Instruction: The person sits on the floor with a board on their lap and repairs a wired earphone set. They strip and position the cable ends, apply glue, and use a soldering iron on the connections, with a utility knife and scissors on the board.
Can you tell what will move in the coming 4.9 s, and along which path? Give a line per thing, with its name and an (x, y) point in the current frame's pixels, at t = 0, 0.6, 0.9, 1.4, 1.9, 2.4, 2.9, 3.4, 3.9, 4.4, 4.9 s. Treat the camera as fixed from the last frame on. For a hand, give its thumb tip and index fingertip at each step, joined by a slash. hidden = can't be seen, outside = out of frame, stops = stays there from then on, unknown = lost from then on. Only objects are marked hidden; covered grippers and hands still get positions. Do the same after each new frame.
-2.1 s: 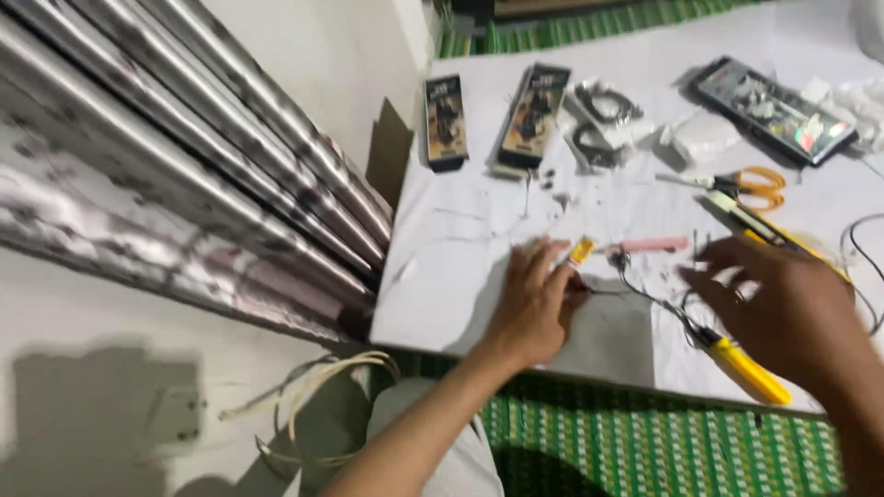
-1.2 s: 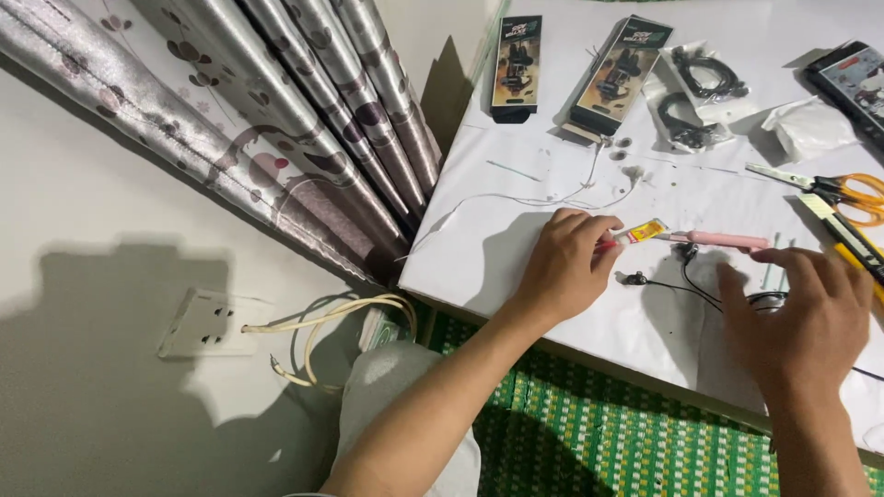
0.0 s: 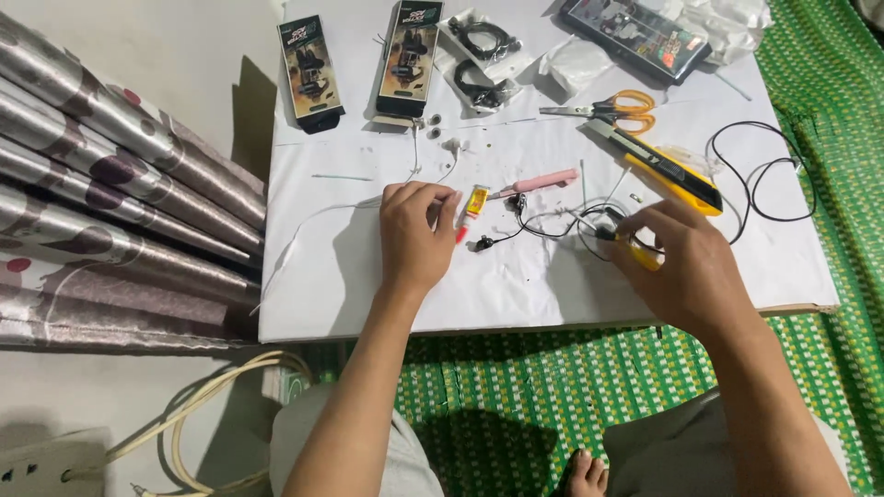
pink-handled metal tool: (536, 182) (536, 182) (536, 182) (536, 182) (536, 182) (536, 182) (536, 182) (540, 191) (543, 200) (541, 202) (535, 199)
left hand: (455, 200)/(456, 200) (480, 190)/(459, 208) (458, 206)/(440, 163) (444, 228)/(428, 219) (441, 226)/(436, 218) (451, 214)/(453, 202) (474, 205)/(475, 193) (533, 198)/(527, 196) (520, 205)/(502, 198) (516, 214)/(514, 198) (525, 197)/(502, 183)
right hand: (614, 253)/(622, 239) (581, 227)/(591, 189) (573, 221)/(581, 190) (556, 231)/(560, 198) (549, 240)/(552, 256) (511, 266)/(519, 255) (539, 232)/(541, 213) (519, 224)/(528, 214) (560, 211)/(558, 187) (558, 206)/(562, 193) (550, 199)/(562, 197)

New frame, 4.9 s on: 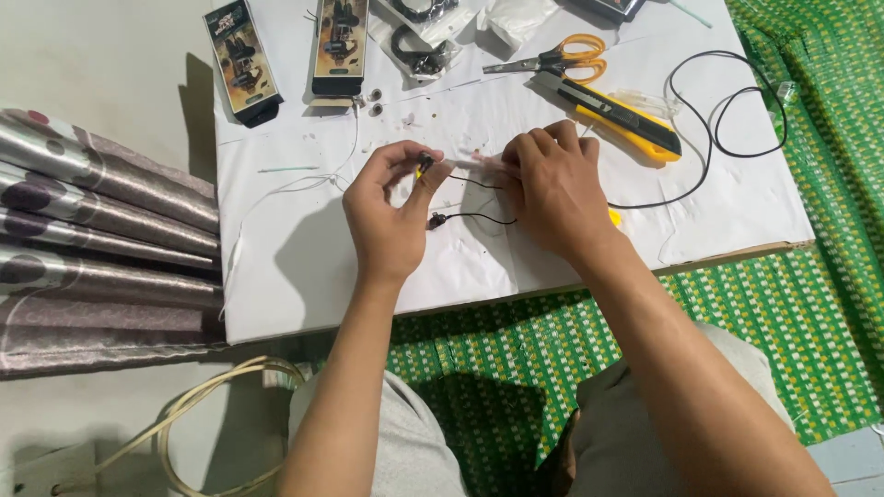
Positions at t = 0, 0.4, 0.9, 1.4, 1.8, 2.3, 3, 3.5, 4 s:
pink-handled metal tool: (486, 166) (517, 118) (490, 175) (485, 185) (488, 179) (487, 180) (507, 197) (503, 168) (506, 181)
black wired earphones: (463, 184) (489, 221) (465, 215) (424, 221) (420, 216) (444, 205) (452, 200) (441, 212) (429, 235)
left hand: (456, 164)/(432, 153) (470, 191)/(456, 171) (473, 186)/(480, 185) (458, 181)/(466, 183) (452, 183)/(463, 194) (447, 183)/(464, 189) (441, 180)/(451, 175) (444, 182)/(453, 176) (459, 186)/(458, 214)
right hand: (497, 163)/(510, 160) (517, 130)/(525, 128) (485, 183)/(484, 179) (488, 198)/(483, 178) (486, 190)/(482, 172) (500, 175)/(492, 224) (494, 194)/(494, 188) (511, 174)/(510, 169) (510, 189)/(516, 181)

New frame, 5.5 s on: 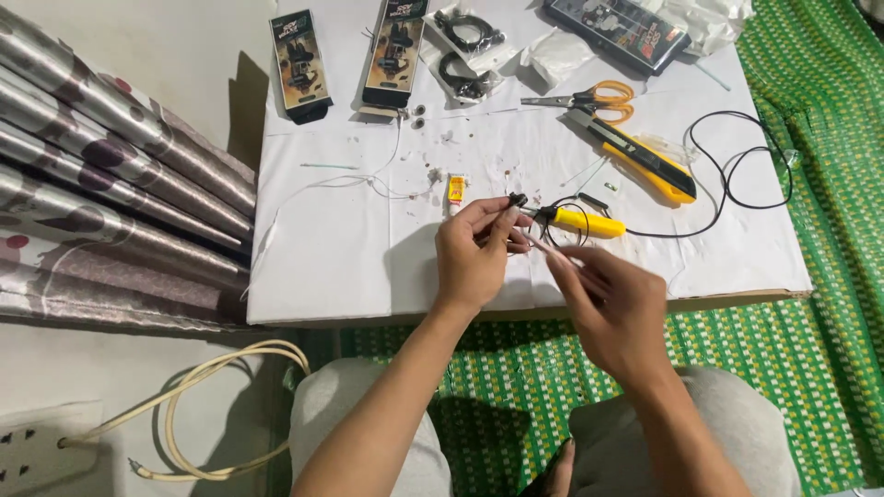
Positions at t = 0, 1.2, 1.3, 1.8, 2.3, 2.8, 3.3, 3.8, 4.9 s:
pink-handled metal tool: (564, 261) (545, 210) (542, 217) (531, 203) (532, 200) (526, 204) (523, 206) (527, 205) (558, 223)
left hand: (515, 209)/(515, 205) (515, 209)/(517, 210) (514, 209)/(517, 212) (515, 207)/(522, 213) (513, 207)/(522, 212) (511, 216)/(525, 218) (508, 218)/(525, 218) (514, 213)/(525, 215) (497, 195)/(518, 210)
right hand: (553, 259)/(556, 256) (536, 206)/(536, 205) (532, 210)/(533, 206) (539, 208)/(530, 224) (532, 205)/(525, 204) (531, 213)/(524, 194) (530, 217)/(522, 201) (534, 216)/(527, 200) (541, 217)/(538, 206)

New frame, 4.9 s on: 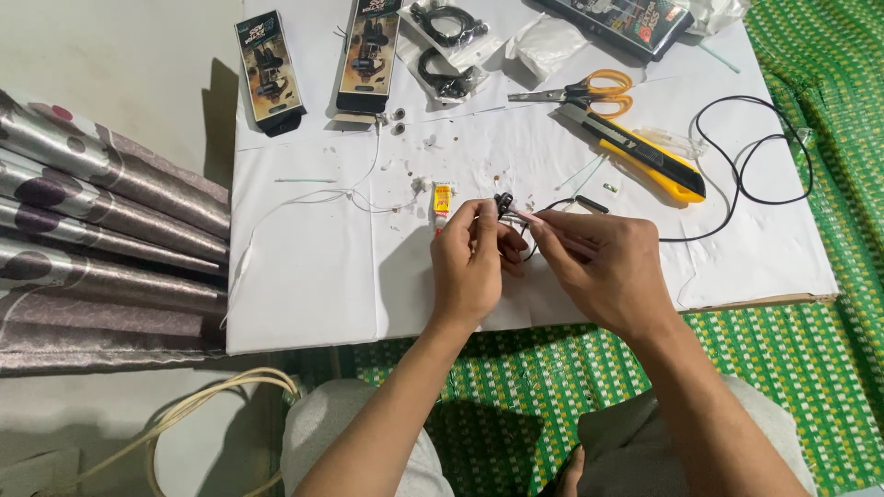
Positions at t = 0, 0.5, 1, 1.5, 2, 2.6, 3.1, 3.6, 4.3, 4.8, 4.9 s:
pink-handled metal tool: (555, 233) (565, 229) (564, 233) (571, 229) (577, 225) (573, 226) (573, 227) (583, 225) (583, 233) (581, 229) (585, 225)
black wired earphones: (515, 221) (524, 227) (523, 229) (535, 228) (540, 229) stops
left hand: (489, 204)/(512, 218) (498, 205)/(523, 233) (515, 215)/(515, 211) (524, 218)/(534, 195) (527, 220)/(533, 193) (526, 220)/(528, 194) (527, 222)/(533, 196) (538, 225)/(542, 192) (527, 221)/(542, 194) (530, 221)/(547, 200) (531, 221)/(547, 202)
right hand: (536, 228)/(533, 215) (549, 217)/(544, 208) (545, 228)/(543, 217) (550, 219)/(548, 212) (554, 217)/(553, 213) (559, 214)/(553, 206) (557, 219)/(554, 213) (563, 216)/(561, 212) (558, 232)/(559, 215) (555, 229)/(556, 204) (558, 225)/(559, 207)

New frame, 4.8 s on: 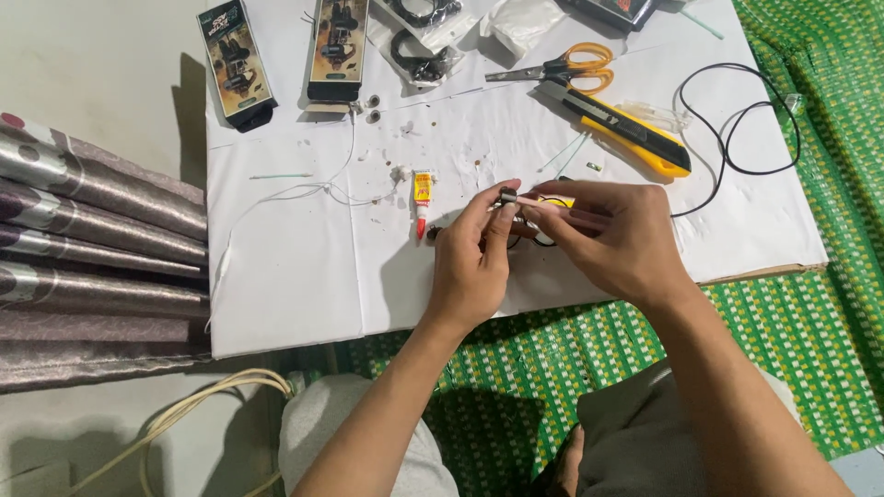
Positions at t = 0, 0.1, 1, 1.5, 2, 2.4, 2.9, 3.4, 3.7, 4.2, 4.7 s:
left hand: (505, 206)/(522, 183) (506, 206)/(523, 186) (506, 206)/(527, 191) (498, 201)/(523, 189) (499, 202)/(522, 187) (496, 201)/(513, 179) (498, 199)/(516, 181) (509, 204)/(522, 180) (511, 207)/(525, 181) (503, 208)/(524, 182) (505, 201)/(530, 202)
right hand: (533, 213)/(533, 187) (536, 209)/(536, 189) (538, 209)/(541, 208) (543, 213)/(544, 212) (547, 204)/(549, 215) (553, 199)/(553, 208) (552, 199)/(552, 208) (546, 198)/(550, 211) (540, 200)/(548, 213) (552, 212)/(557, 223) (541, 204)/(542, 223)

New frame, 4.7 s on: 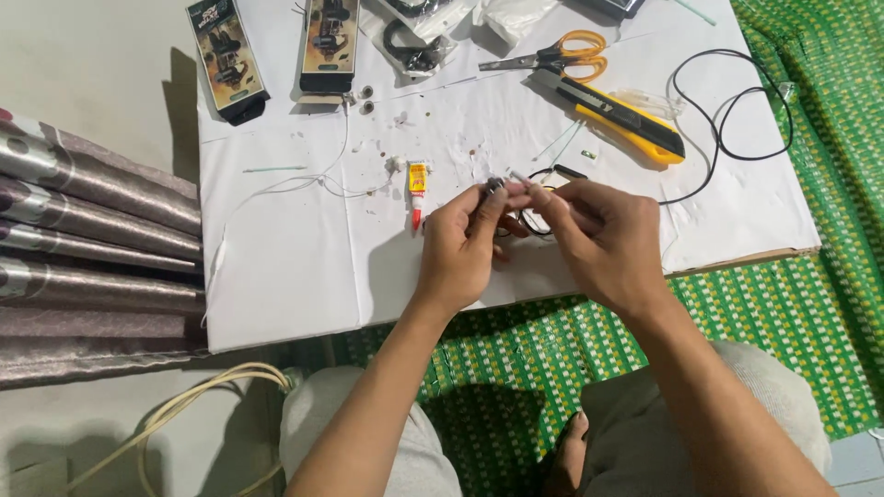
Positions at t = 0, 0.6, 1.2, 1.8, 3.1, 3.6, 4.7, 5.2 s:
pink-handled metal tool: (555, 202) (551, 194) (555, 162) (538, 180) (536, 180) (535, 185) (584, 164) (585, 170)
black wired earphones: (514, 202) (511, 202) (511, 201) (516, 216) (496, 200) (501, 215) (503, 206) (514, 196)
left hand: (499, 192)/(525, 193) (494, 193)/(523, 220) (498, 193)/(523, 222) (507, 207)/(524, 230) (483, 183)/(495, 174) (480, 186)/(486, 163) (522, 224)/(478, 143) (513, 210)/(519, 186)
right hand: (536, 195)/(537, 214) (534, 184)/(542, 199) (550, 167)/(548, 187) (508, 181)/(520, 207) (531, 178)/(533, 185) (530, 176)/(533, 186) (500, 193)/(552, 203) (510, 200)/(558, 210)

